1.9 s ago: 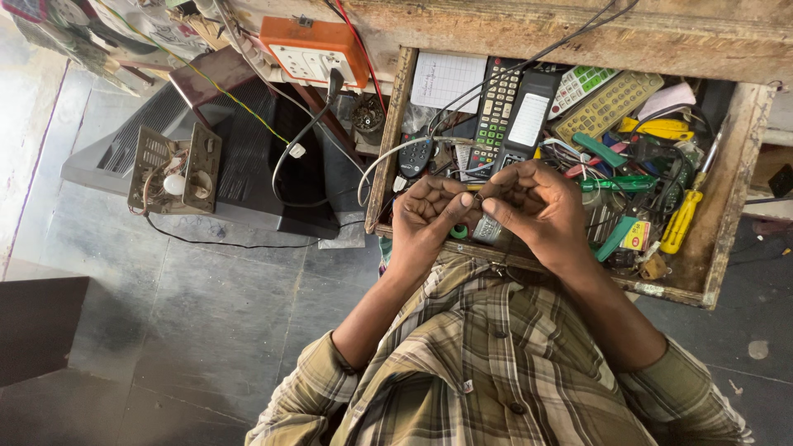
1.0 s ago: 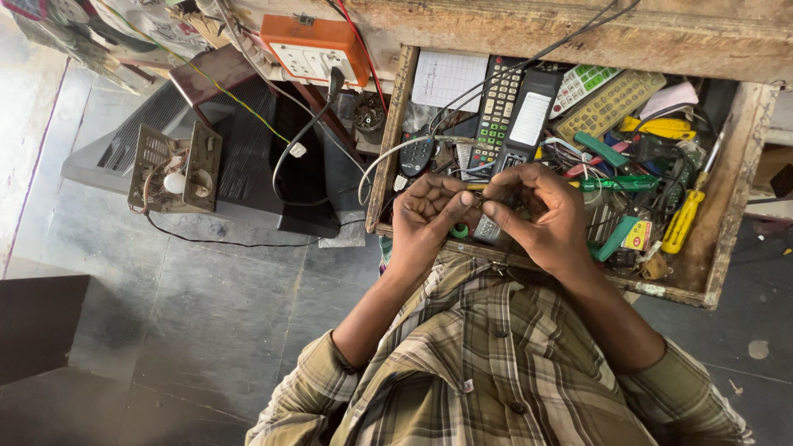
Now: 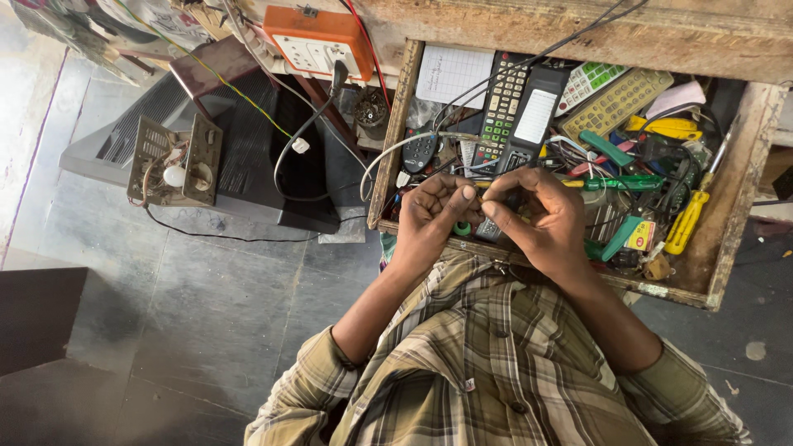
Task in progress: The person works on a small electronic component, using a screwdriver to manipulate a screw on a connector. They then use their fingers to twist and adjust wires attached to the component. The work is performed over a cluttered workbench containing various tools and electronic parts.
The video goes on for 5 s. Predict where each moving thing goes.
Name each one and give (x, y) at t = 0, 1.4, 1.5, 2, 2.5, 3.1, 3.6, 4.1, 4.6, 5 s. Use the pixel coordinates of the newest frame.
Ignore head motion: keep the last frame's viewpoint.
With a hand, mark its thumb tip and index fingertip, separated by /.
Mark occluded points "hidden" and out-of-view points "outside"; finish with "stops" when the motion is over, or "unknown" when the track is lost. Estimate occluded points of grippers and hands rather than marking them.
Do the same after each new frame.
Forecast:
left hand: (467, 190)/(474, 188) (467, 191)/(474, 189) (468, 191)/(474, 190) (473, 197)/(475, 185) (476, 198)/(478, 192) (477, 202)/(480, 196) (475, 201)/(482, 196) (475, 202)/(481, 198) (489, 208)/(481, 157) (485, 197)/(494, 183)
right hand: (489, 206)/(498, 190) (490, 203)/(491, 195) (491, 202)/(492, 195) (494, 197)/(501, 186) (492, 196)/(501, 188) (488, 200)/(487, 180) (494, 201)/(488, 189) (492, 200)/(492, 195) (491, 204)/(489, 198) (487, 208)/(487, 201)

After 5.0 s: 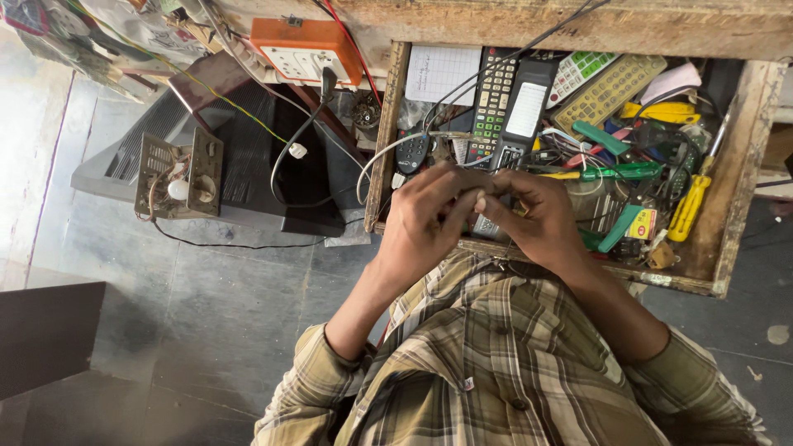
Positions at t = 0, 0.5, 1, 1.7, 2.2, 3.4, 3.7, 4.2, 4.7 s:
thin wire with small connector: (482, 193) (466, 192) (469, 197) (472, 198) (477, 193) (485, 195) (482, 195) (484, 199) (486, 204)
left hand: (475, 193)/(482, 179) (459, 179)/(456, 166) (463, 185)/(461, 174) (465, 198)/(468, 187) (469, 196)/(472, 190) (478, 199)/(479, 193) (475, 199)/(479, 195) (479, 204)/(484, 199) (482, 208)/(488, 198)
right hand: (482, 204)/(481, 197) (474, 204)/(475, 200) (478, 204)/(479, 180) (479, 202)/(485, 183) (486, 194)/(492, 176) (493, 188)/(508, 172) (491, 191)/(505, 176) (491, 191)/(527, 167) (495, 195)/(524, 162)

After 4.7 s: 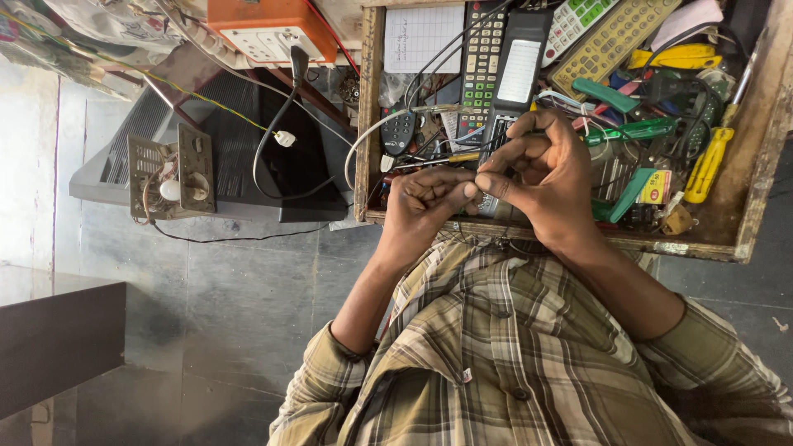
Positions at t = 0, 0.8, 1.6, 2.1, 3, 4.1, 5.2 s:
thin wire with small connector: (476, 183) (488, 161) (516, 181) (494, 229) (581, 196) outside (526, 193)
left hand: (472, 189)/(479, 176) (401, 184)/(404, 179) (152, 332)/(169, 386) (200, 380)/(242, 397) (516, 260)/(522, 256) (603, 158)/(611, 148) (437, 232)/(419, 197)
right hand: (484, 174)/(514, 133) (559, 151)/(563, 139) (690, 98)/(702, 88) (524, 222)/(503, 220) (651, 128)/(647, 124) outside (609, 220)/(596, 207)

